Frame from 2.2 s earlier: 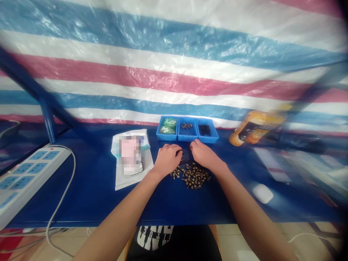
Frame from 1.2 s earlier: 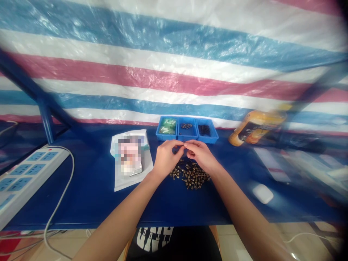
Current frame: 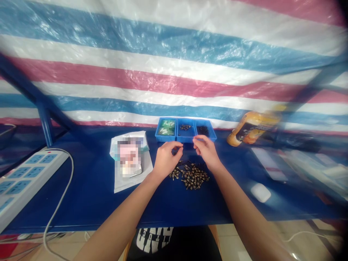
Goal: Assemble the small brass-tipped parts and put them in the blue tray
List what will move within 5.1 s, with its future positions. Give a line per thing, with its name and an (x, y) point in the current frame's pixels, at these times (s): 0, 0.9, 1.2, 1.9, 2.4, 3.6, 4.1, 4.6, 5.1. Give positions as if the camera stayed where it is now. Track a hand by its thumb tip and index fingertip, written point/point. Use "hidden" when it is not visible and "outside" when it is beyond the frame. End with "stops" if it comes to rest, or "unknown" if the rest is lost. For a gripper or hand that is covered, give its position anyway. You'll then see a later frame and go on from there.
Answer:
small black brass-tipped part: (188, 144) (200, 138) hidden hidden hidden hidden hidden hidden hidden
left hand: (181, 149)/(183, 147) (183, 150)/(185, 149) (171, 149)/(178, 147) (177, 154)/(181, 153) (177, 154)/(181, 152) (181, 149)/(184, 147) stops
right hand: (194, 139)/(194, 139) (200, 136)/(203, 135) (190, 148)/(186, 148) (182, 152)/(181, 153) (184, 152)/(185, 152) (185, 149)/(182, 147) (186, 148)/(182, 146) stops

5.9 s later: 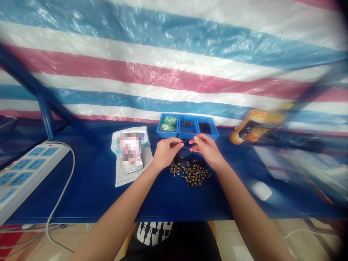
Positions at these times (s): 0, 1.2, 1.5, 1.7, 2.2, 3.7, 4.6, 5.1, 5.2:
right hand: (195, 136)/(195, 140) (193, 138)/(192, 141) (188, 144)/(187, 148) (190, 142)/(192, 149) (194, 138)/(194, 143) (186, 144)/(187, 149) (192, 147)/(190, 147) (193, 158)/(201, 162) (193, 157)/(201, 163)

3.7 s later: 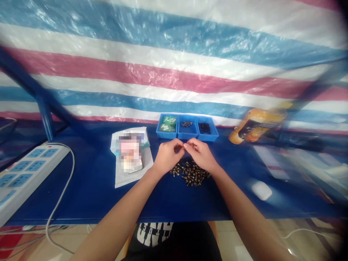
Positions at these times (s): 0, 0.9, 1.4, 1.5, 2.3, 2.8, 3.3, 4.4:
small black brass-tipped part: hidden hidden (190, 155) (191, 155) (191, 149) (189, 149) stops
left hand: (183, 148)/(185, 149) (176, 145)/(180, 144) (178, 146)/(181, 145) (178, 146)/(181, 145) (191, 153)/(193, 148) (188, 151)/(190, 150) (186, 151)/(187, 151) (189, 149)/(188, 148)
right hand: (186, 145)/(187, 149) (192, 147)/(190, 148) (192, 158)/(201, 162) (193, 157)/(201, 163) (191, 148)/(193, 154) (188, 148)/(188, 152) (187, 149)/(187, 150) (190, 146)/(190, 150)

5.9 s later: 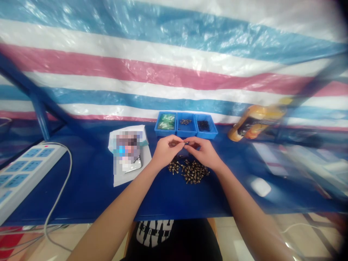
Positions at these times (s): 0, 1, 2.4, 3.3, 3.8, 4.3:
left hand: (184, 144)/(184, 144) (184, 146)/(184, 147) (187, 145)/(186, 144) (187, 145)/(187, 144) (172, 132)/(177, 138) (177, 139)/(179, 142)
right hand: (185, 146)/(183, 143) (186, 149)/(185, 149) (188, 144)/(187, 148) (188, 142)/(189, 149) (192, 137)/(192, 131) (185, 160)/(182, 154)

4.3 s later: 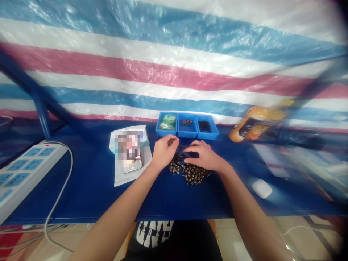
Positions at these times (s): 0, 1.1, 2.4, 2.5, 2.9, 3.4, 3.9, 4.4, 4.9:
small black brass-tipped part: hidden (181, 155) (185, 144) (185, 144) (185, 143) (185, 144) (182, 146) hidden hidden
left hand: (178, 140)/(180, 142) (179, 141)/(181, 143) (187, 144)/(184, 146) (186, 144)/(184, 146) (186, 143)/(186, 145) (186, 143)/(185, 146) (182, 139)/(180, 143) (179, 138)/(173, 142) (182, 140)/(181, 141)
right hand: (185, 161)/(183, 154) (184, 155)/(183, 155) (187, 146)/(185, 143) (187, 146)/(185, 143) (188, 144)/(185, 143) (188, 145)/(186, 143) (190, 139)/(192, 141) (185, 148)/(183, 147) (184, 143)/(182, 145)

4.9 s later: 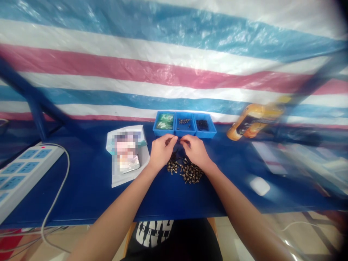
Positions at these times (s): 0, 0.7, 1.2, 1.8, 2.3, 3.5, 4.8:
small black brass-tipped part: hidden hidden hidden (181, 151) (182, 141) hidden hidden
small black brass-tipped part: hidden hidden hidden hidden hidden (187, 152) (185, 142)
right hand: (182, 142)/(180, 144) (184, 139)/(183, 141) (195, 132)/(198, 134) (183, 150)/(182, 151) (184, 142)/(182, 141) (190, 153)/(187, 152) (187, 141)/(187, 147)

